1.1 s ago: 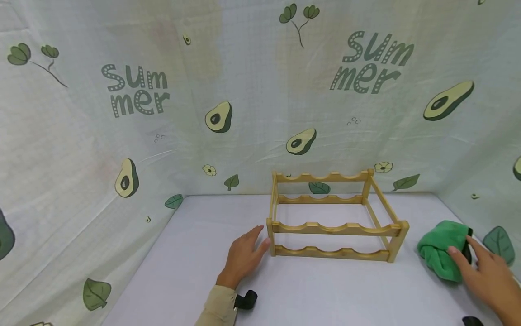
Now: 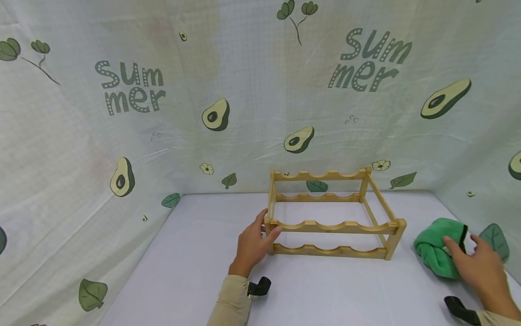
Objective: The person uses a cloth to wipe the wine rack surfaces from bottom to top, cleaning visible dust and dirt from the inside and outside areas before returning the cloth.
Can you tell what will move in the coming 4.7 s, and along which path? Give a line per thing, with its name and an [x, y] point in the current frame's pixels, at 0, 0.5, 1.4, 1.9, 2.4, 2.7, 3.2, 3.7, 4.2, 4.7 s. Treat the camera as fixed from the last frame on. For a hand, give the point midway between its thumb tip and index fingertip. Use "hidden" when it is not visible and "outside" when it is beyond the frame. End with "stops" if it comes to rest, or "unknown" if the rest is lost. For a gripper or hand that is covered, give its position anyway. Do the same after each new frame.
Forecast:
left hand: [275, 219] [278, 217] [284, 215] [283, 217] [283, 215] stops
right hand: [475, 242] [464, 241] [459, 242] [461, 242] [455, 245] [453, 243] unknown

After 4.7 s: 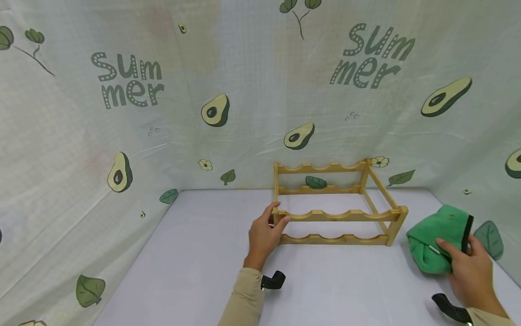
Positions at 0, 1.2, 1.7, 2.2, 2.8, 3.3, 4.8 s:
green cleaning cloth with black part: [439, 237] hidden hidden [419, 236] [363, 244] [325, 245] [289, 247]

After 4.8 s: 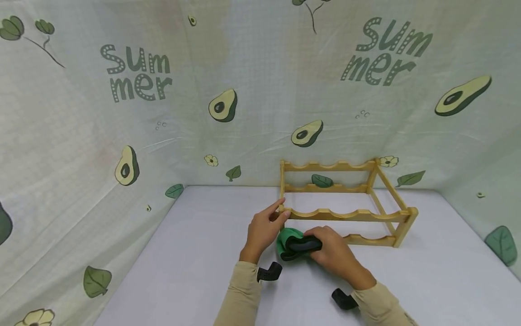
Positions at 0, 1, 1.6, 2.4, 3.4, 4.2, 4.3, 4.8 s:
green cleaning cloth with black part: [295, 245] [295, 240] [298, 238] [306, 238] [325, 238] [340, 238] [342, 239] [352, 243]
right hand: [311, 247] [308, 243] [314, 242] [321, 240] [341, 240] [357, 241] [358, 241] [369, 243]

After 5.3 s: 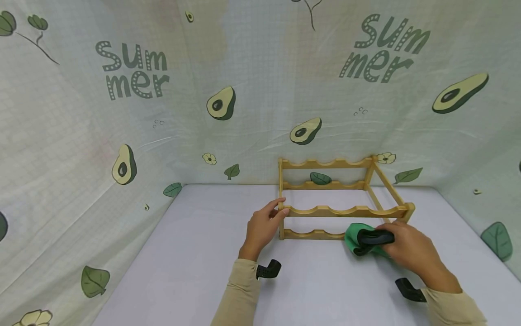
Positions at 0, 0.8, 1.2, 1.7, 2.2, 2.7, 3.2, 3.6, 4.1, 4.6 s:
green cleaning cloth with black part: [365, 239] [374, 235] [371, 236] [366, 236] [363, 236] [361, 235] [359, 236] [353, 236] [319, 238] [293, 242]
right hand: [384, 243] [400, 242] [397, 241] [389, 241] [382, 238] [379, 240] [375, 241] [367, 241] [333, 242] [310, 243]

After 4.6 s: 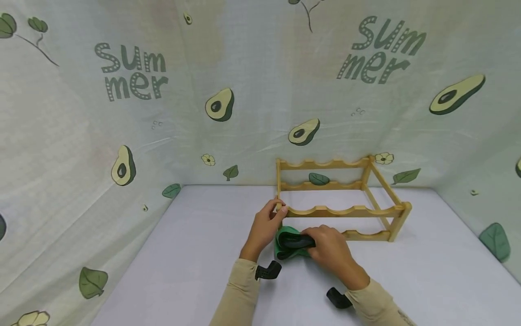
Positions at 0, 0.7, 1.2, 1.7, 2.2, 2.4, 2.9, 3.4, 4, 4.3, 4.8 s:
green cleaning cloth with black part: [291, 243] [289, 241] [301, 243] [317, 241] [327, 239] [330, 239] [337, 240] [347, 239] [358, 241] [366, 240] [374, 241]
right hand: [309, 243] [307, 242] [320, 244] [337, 242] [348, 242] [350, 242] [359, 243] [368, 243] [380, 243] [389, 245] [397, 247]

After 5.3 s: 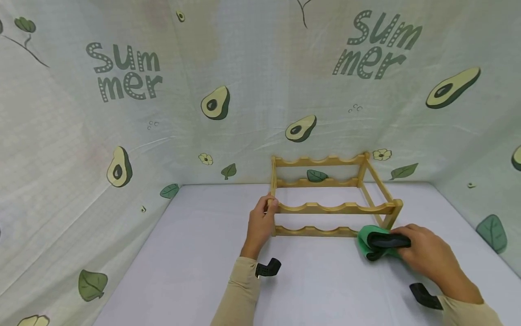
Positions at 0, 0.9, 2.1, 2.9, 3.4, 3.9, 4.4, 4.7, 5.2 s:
green cleaning cloth with black part: [379, 243] [393, 230] [428, 211] [417, 215] [406, 228] [400, 239] [403, 246] [405, 242] [407, 227]
right hand: [401, 245] [417, 234] [443, 212] [427, 214] [416, 228] [412, 234] [416, 240] [417, 234] [414, 223]

